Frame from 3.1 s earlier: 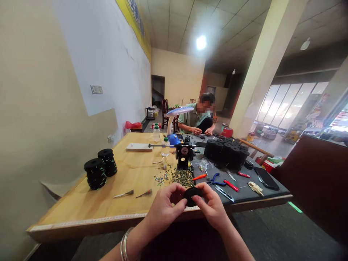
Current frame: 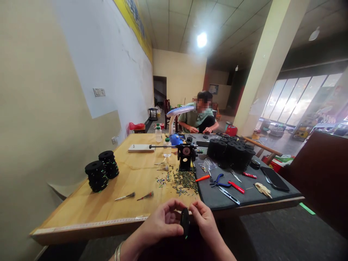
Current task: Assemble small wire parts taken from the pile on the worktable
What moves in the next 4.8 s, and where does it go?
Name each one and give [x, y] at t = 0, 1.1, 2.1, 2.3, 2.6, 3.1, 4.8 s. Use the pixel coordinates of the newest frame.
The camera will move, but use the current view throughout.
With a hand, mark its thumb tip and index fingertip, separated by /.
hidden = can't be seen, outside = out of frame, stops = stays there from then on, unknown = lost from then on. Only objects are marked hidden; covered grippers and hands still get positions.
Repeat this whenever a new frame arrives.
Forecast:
black foam spool: [185, 221] [184, 207] [184, 224] [185, 223] [181, 218] [178, 220] [185, 223]
left hand: [183, 232]/[185, 210] [184, 208]/[182, 198] [182, 221]/[185, 215] [184, 219]/[184, 217] [185, 217]/[183, 216] [180, 218]/[178, 213] [169, 158]/[158, 144]
right hand: [190, 205]/[191, 213] [185, 218]/[189, 229] [191, 215]/[188, 216] [188, 220]/[186, 217] [186, 218]/[184, 213] [184, 216]/[179, 218] [186, 227]/[184, 226]

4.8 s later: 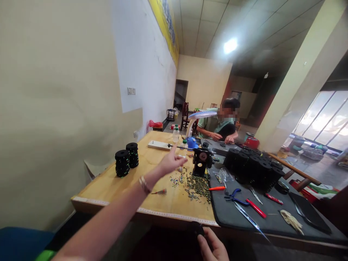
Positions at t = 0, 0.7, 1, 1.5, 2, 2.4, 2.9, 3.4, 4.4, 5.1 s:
black foam spool: [196, 231] [198, 239] [198, 243] [195, 248] [192, 254] [190, 252] [194, 258] [194, 257] [195, 252] [198, 256]
left hand: [188, 160]/[178, 145] [199, 185]/[198, 173] [204, 241]/[202, 242] outside/[195, 255] [192, 253]/[193, 244] [192, 246]/[194, 238] [193, 257]/[195, 251] [196, 251]/[198, 249] [193, 254]/[195, 231] outside/[199, 239]

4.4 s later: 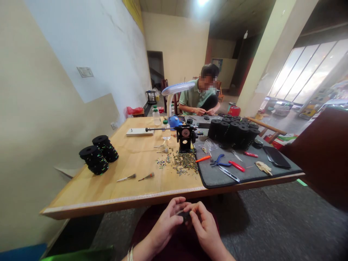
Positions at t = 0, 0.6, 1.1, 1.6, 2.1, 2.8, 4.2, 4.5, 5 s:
black foam spool: [185, 217] [188, 219] [189, 218] [188, 221] [187, 223] [185, 224] [168, 213] [166, 213] [162, 212]
left hand: [183, 219]/[184, 201] [186, 227]/[188, 206] [187, 220]/[186, 206] [190, 222]/[189, 212] [188, 221]/[188, 215] [186, 220]/[183, 217] [166, 209]/[163, 210] [164, 209]/[161, 210] [161, 208]/[158, 209]
right hand: [191, 211]/[188, 214] [194, 209]/[192, 214] [195, 207]/[194, 213] [191, 214]/[188, 218] [188, 212]/[188, 218] [187, 212]/[186, 218] [171, 167]/[169, 168] [165, 163]/[167, 162] [166, 163]/[167, 164]

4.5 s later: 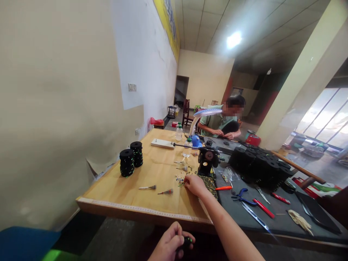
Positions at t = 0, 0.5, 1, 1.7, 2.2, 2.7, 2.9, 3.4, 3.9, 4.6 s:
black foam spool: [185, 243] [183, 240] [186, 233] [183, 239] [183, 241] [183, 243] [185, 242] [184, 244] [187, 241] [188, 242]
left hand: [184, 237]/[179, 237] [183, 235]/[178, 235] [185, 232]/[180, 234] [188, 236]/[183, 239] [189, 238]/[185, 240] [189, 240]/[187, 240] [189, 240]/[188, 237] [190, 241]/[187, 237] [191, 238]/[188, 237] [191, 232]/[186, 237]
right hand: [184, 183]/[186, 182] [185, 183]/[186, 184] [193, 225]/[193, 233] [191, 232]/[191, 239] [192, 234]/[188, 237] [190, 237]/[191, 244] [195, 232]/[193, 233] [191, 232]/[191, 237] [194, 233]/[194, 240] [194, 236]/[193, 243]

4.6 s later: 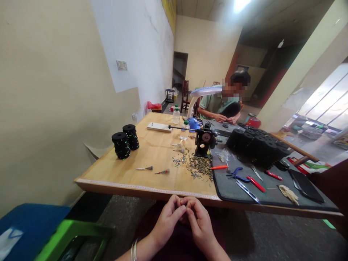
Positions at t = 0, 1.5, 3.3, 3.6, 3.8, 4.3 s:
black foam spool: [183, 213] [116, 148] [119, 134] stops
left hand: [184, 206]/[181, 210] [125, 148]/[116, 143] unknown

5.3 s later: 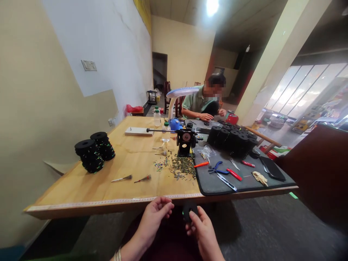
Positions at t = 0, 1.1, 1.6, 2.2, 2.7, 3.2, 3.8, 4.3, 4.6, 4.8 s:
black foam spool: [189, 212] [214, 185] stops
left hand: [174, 204]/[171, 204] [149, 218]/[145, 228] [164, 214]/[166, 222] [137, 188]/[137, 191] [182, 215]/[184, 221] [182, 219]/[183, 229] [181, 223]/[180, 234] [138, 182]/[141, 181] [143, 180]/[151, 176] [144, 179]/[150, 178]
right hand: [189, 211]/[189, 212] [214, 182]/[214, 182] [177, 219]/[176, 200] [185, 214]/[186, 223] [185, 225]/[182, 229] [187, 214]/[184, 214] [174, 203]/[176, 209] [177, 210]/[180, 218] [175, 217]/[178, 225] [177, 217]/[180, 225]

